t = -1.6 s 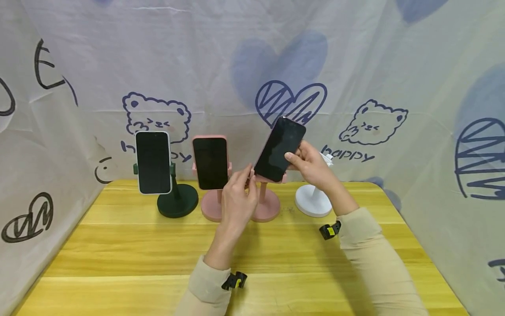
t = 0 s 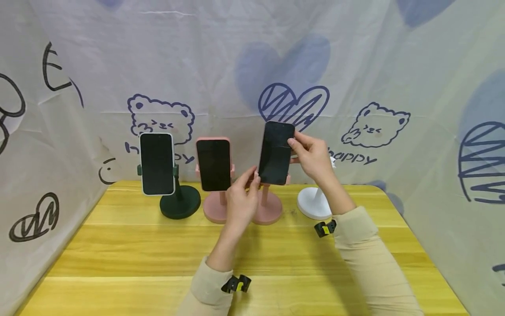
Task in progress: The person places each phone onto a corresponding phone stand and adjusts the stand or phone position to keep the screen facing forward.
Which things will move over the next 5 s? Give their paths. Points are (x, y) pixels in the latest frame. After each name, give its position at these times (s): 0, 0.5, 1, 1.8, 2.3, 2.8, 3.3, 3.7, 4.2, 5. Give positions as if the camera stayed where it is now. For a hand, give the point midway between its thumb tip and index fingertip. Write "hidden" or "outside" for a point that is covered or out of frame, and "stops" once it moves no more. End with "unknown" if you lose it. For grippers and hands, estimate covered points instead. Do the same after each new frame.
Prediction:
purple-edged smartphone: (276, 153) (276, 155) (275, 157) (274, 160) (274, 161) (274, 163) (274, 165) stops
right hand: (286, 136) (284, 138) (283, 141) (282, 144) (282, 146) (282, 147) (282, 149) stops

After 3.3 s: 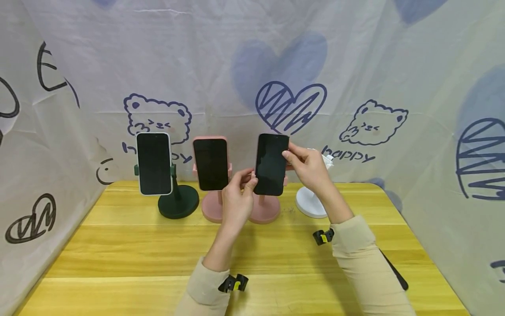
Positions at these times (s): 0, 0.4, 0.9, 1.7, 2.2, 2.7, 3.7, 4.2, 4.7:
white phone stand: (310, 197) (310, 197) (310, 197) (310, 197) (310, 197) (310, 197) (316, 185) (315, 189) (310, 197)
right hand: (279, 148) (279, 151) (278, 153) (281, 150) (289, 156) (326, 158) (324, 166) (319, 172) (313, 180)

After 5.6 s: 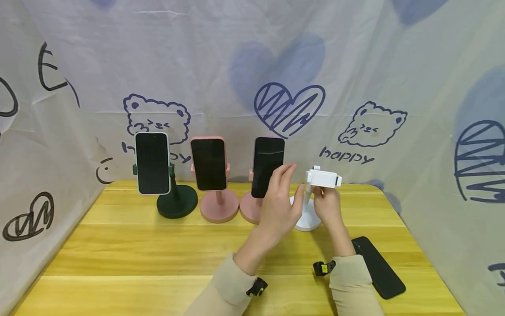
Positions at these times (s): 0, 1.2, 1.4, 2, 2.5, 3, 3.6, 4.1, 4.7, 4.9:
black smartphone: (378, 267) (378, 267) (378, 267) (378, 267) (378, 267) (378, 267) (378, 267) (371, 280) (368, 280) (363, 274)
white phone stand: (309, 197) (310, 198) (310, 199) (309, 200) (310, 201) (309, 203) (305, 206) (303, 208) stops
left hand: (296, 174) (307, 173) stops
right hand: (311, 182) (333, 169) (330, 173) (328, 178) (328, 176) (336, 187) (353, 231) (357, 253) (356, 253) (354, 247)

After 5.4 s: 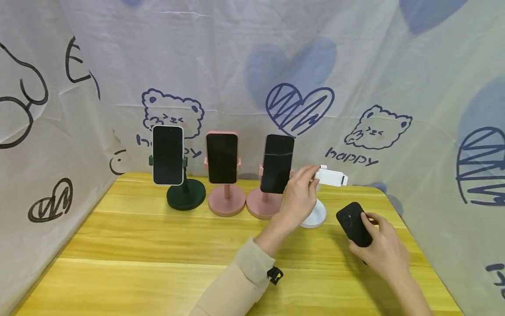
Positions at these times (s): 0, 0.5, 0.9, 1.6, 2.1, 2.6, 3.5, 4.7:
black smartphone: (357, 229) (348, 219) (313, 206) (287, 194) (287, 188) (299, 188) (326, 185) (327, 181)
white phone stand: (318, 197) (320, 185) stops
left hand: (313, 172) (302, 176) (285, 187) (268, 187) (266, 185) (270, 185) (290, 205) (287, 193)
right hand: (348, 224) (332, 213) (300, 204) (278, 200) (283, 197) (291, 197) (306, 194) (312, 186)

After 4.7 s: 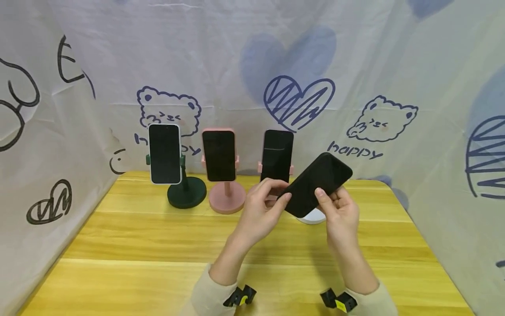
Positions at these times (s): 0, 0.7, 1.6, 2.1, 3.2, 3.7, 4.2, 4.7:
black smartphone: (316, 184) (339, 162) (353, 136) (347, 143) (346, 144) (341, 146) (337, 148) (337, 147)
white phone stand: (314, 216) (314, 216) (318, 192) stops
left hand: (286, 191) (296, 176) (315, 168) (314, 169) (312, 171) stops
right hand: (312, 183) (336, 160) (348, 134) (343, 139) (342, 145) (337, 148) (342, 155) (337, 139)

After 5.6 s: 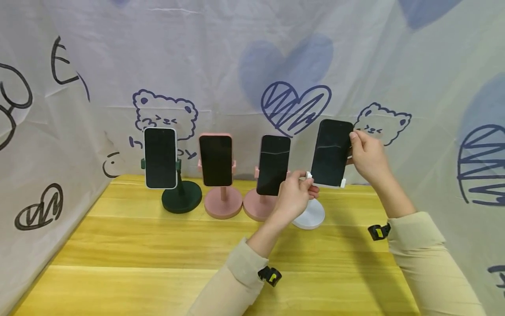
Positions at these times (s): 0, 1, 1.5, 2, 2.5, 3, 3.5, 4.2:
black smartphone: (332, 153) (332, 155) (332, 156) (332, 157) (332, 158) (332, 159) (330, 162) (327, 172)
right hand: (340, 140) (342, 144) (342, 146) (342, 147) (341, 147) (340, 149) (337, 149) (337, 154)

